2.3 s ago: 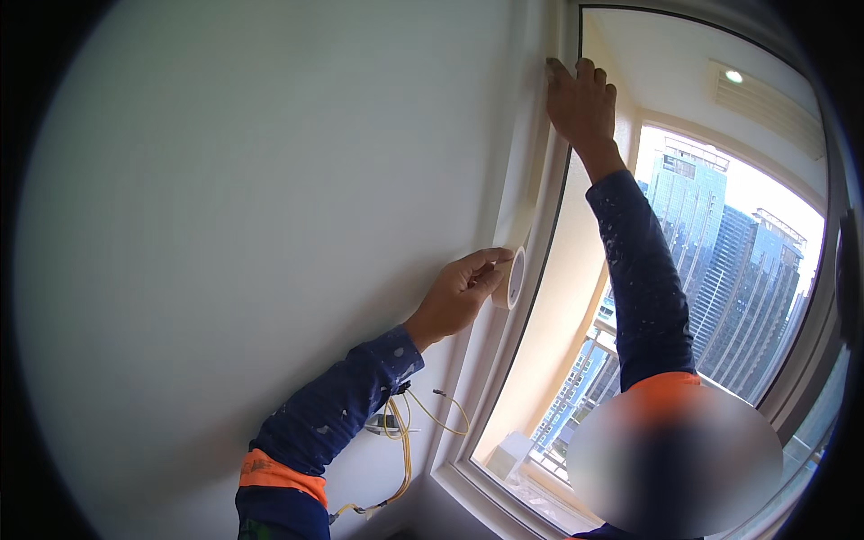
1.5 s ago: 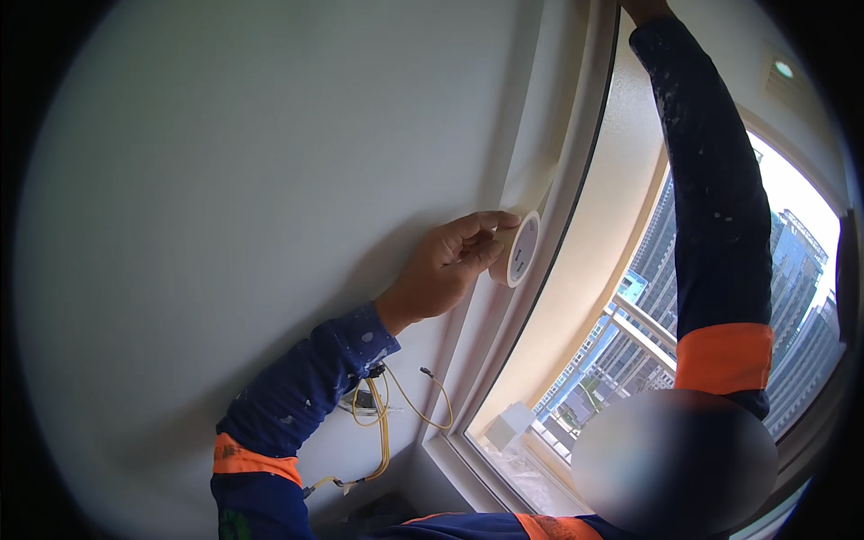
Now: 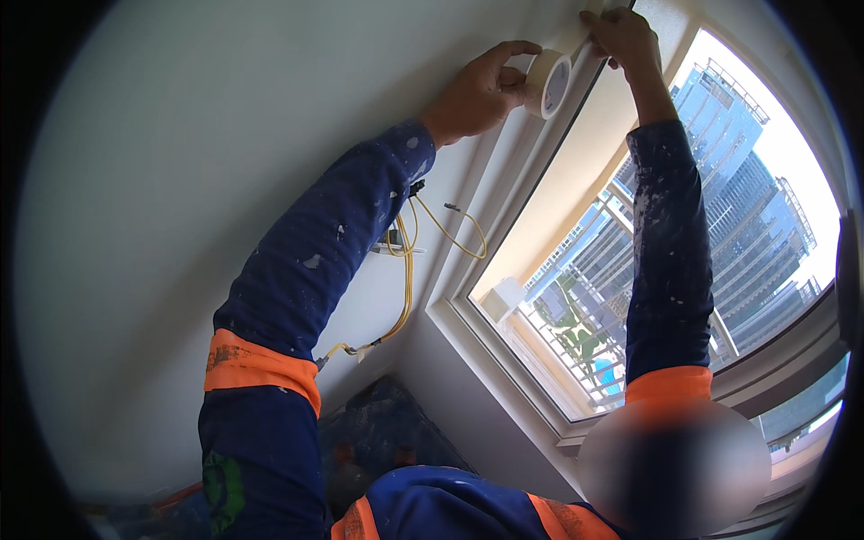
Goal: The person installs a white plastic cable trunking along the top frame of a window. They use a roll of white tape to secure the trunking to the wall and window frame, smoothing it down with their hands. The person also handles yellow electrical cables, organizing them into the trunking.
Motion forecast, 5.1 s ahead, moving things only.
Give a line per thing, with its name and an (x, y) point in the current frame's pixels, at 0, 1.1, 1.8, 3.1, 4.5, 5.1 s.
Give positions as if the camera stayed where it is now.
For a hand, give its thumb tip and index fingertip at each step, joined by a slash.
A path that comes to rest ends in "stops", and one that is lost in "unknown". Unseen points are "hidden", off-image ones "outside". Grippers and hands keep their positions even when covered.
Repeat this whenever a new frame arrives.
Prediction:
roll of masking tape: (547, 84) (509, 146) (509, 146) (507, 160) hidden hidden
left hand: (536, 93)/(536, 54) (506, 90)/(498, 63) (471, 226)/(468, 202) (515, 204)/(517, 195) (457, 291)/(456, 289) (463, 291)/(458, 290)
right hand: (584, 15)/(599, 23) (548, 188)/(556, 154) (568, 147)/(571, 130) (607, 9)/(623, 16) (601, 19)/(624, 26) (600, 26)/(622, 37)

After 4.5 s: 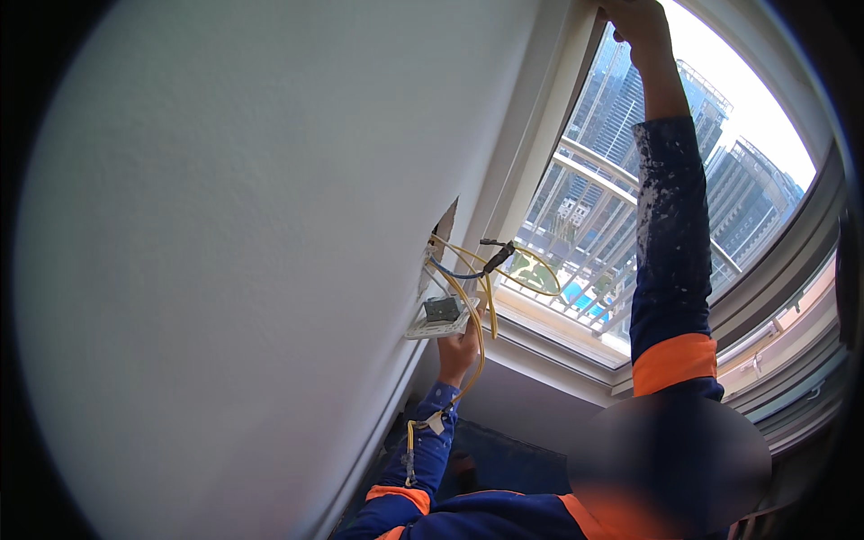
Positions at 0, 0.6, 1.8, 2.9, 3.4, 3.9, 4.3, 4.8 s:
right hand: outside outside/(604, 1) (549, 116)/(559, 130) (549, 119)/(563, 135) (547, 119)/(562, 132) (546, 118)/(561, 130) (547, 122)/(559, 132) (541, 123)/(552, 131)

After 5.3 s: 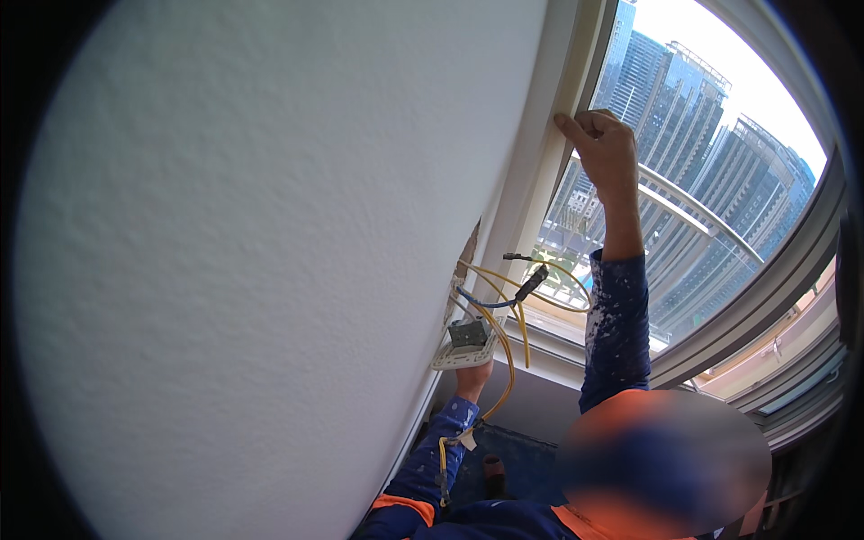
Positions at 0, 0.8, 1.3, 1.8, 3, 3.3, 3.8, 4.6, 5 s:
strip of masking tape: hidden hidden hidden hidden (524, 190) (529, 199) (521, 246) (526, 221) (518, 248)
left hand: (493, 333)/(489, 327) (497, 330)/(492, 330) (493, 330)/(488, 330) (493, 328)/(490, 330) (481, 328)/(474, 323) (489, 335)/(479, 326) (489, 344)/(480, 338) (480, 348)/(470, 344) (481, 354)/(471, 346)
right hand: (560, 119)/(573, 131) (567, 100)/(585, 122) outside (568, 93)/(583, 134) (556, 70)/(567, 90) (554, 102)/(562, 119) (553, 116)/(561, 127) (545, 165)/(555, 167) (534, 216)/(536, 216)

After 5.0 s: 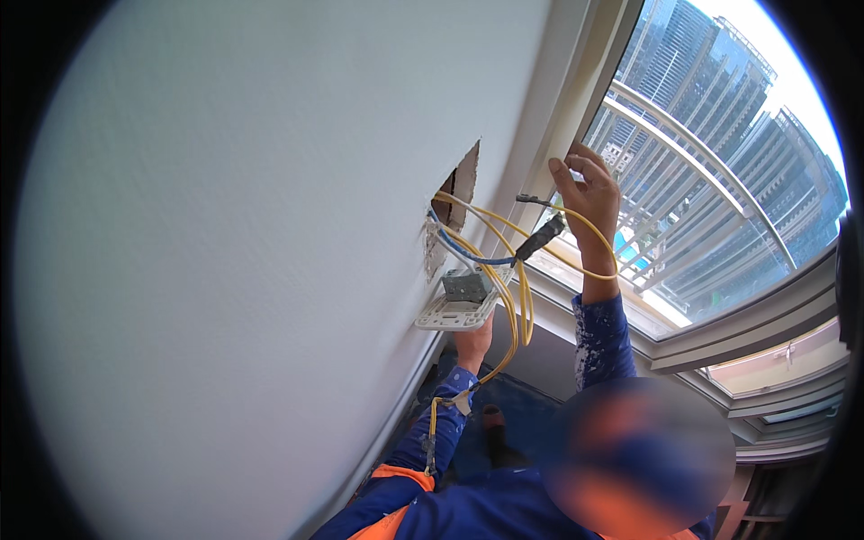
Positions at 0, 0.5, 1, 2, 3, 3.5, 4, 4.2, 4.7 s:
strip of masking tape: (537, 193) (533, 226) (533, 230) (534, 230) (553, 183) (552, 178) (531, 222) (521, 233) (492, 283)
left hand: (491, 302)/(481, 293) (494, 313)/(487, 305) (494, 304)/(488, 293) (493, 304)/(488, 298) (495, 305)/(489, 303) (493, 304)/(487, 303) (492, 301)/(485, 301) (490, 307)/(485, 301) (469, 332)/(464, 330)
right hand: (556, 159)/(559, 160) (553, 175)/(555, 178) (558, 173)/(564, 183) (560, 171)/(567, 186) (590, 105)/(613, 132) (601, 78)/(616, 102) (557, 158)/(572, 171) (548, 164)/(564, 174) (539, 167)/(557, 172)

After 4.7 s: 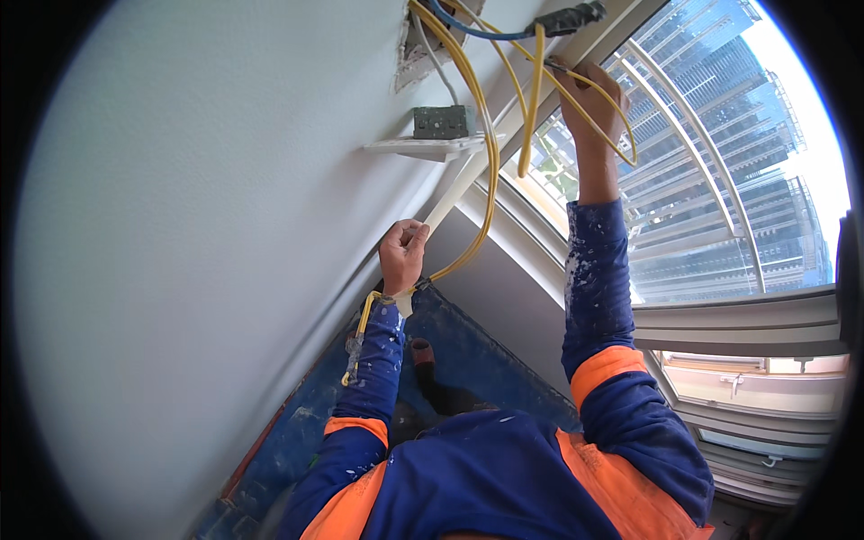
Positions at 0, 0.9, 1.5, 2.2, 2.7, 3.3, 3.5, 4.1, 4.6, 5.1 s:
strip of masking tape: (466, 175) (452, 188) (450, 191) (455, 193) (445, 210) (462, 196) (460, 198) (454, 208) stops
left hand: (427, 230)/(422, 227) (439, 210)/(425, 219) (442, 207)/(426, 217) (448, 208)/(437, 218) (444, 224)/(435, 216) (445, 231)/(438, 217) (444, 234)/(436, 218) stops
right hand: (552, 62)/(571, 77) (463, 172)/(476, 173) (461, 177)/(467, 188) (464, 174)/(467, 183) (468, 172)/(471, 183) (475, 173)/(477, 184) (476, 175)/(478, 186) stops

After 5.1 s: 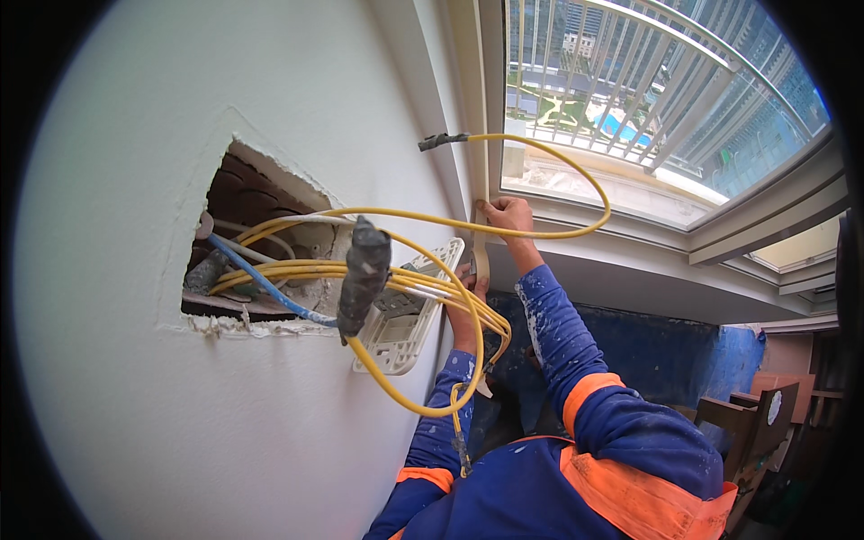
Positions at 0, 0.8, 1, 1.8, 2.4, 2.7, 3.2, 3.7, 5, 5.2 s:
strip of masking tape: (481, 246) (482, 241) (483, 242) (483, 241) (482, 243) (482, 243) (483, 243) (486, 240) (483, 223) (482, 235)
right hand: (480, 202)/(489, 212) (483, 203)/(490, 208) (483, 204)/(491, 205) (482, 200)/(491, 207) (480, 201)/(491, 209) (480, 203)/(491, 211) (479, 201)/(491, 210) (481, 200)/(493, 207) (479, 170)/(496, 166) (482, 199)/(495, 196)

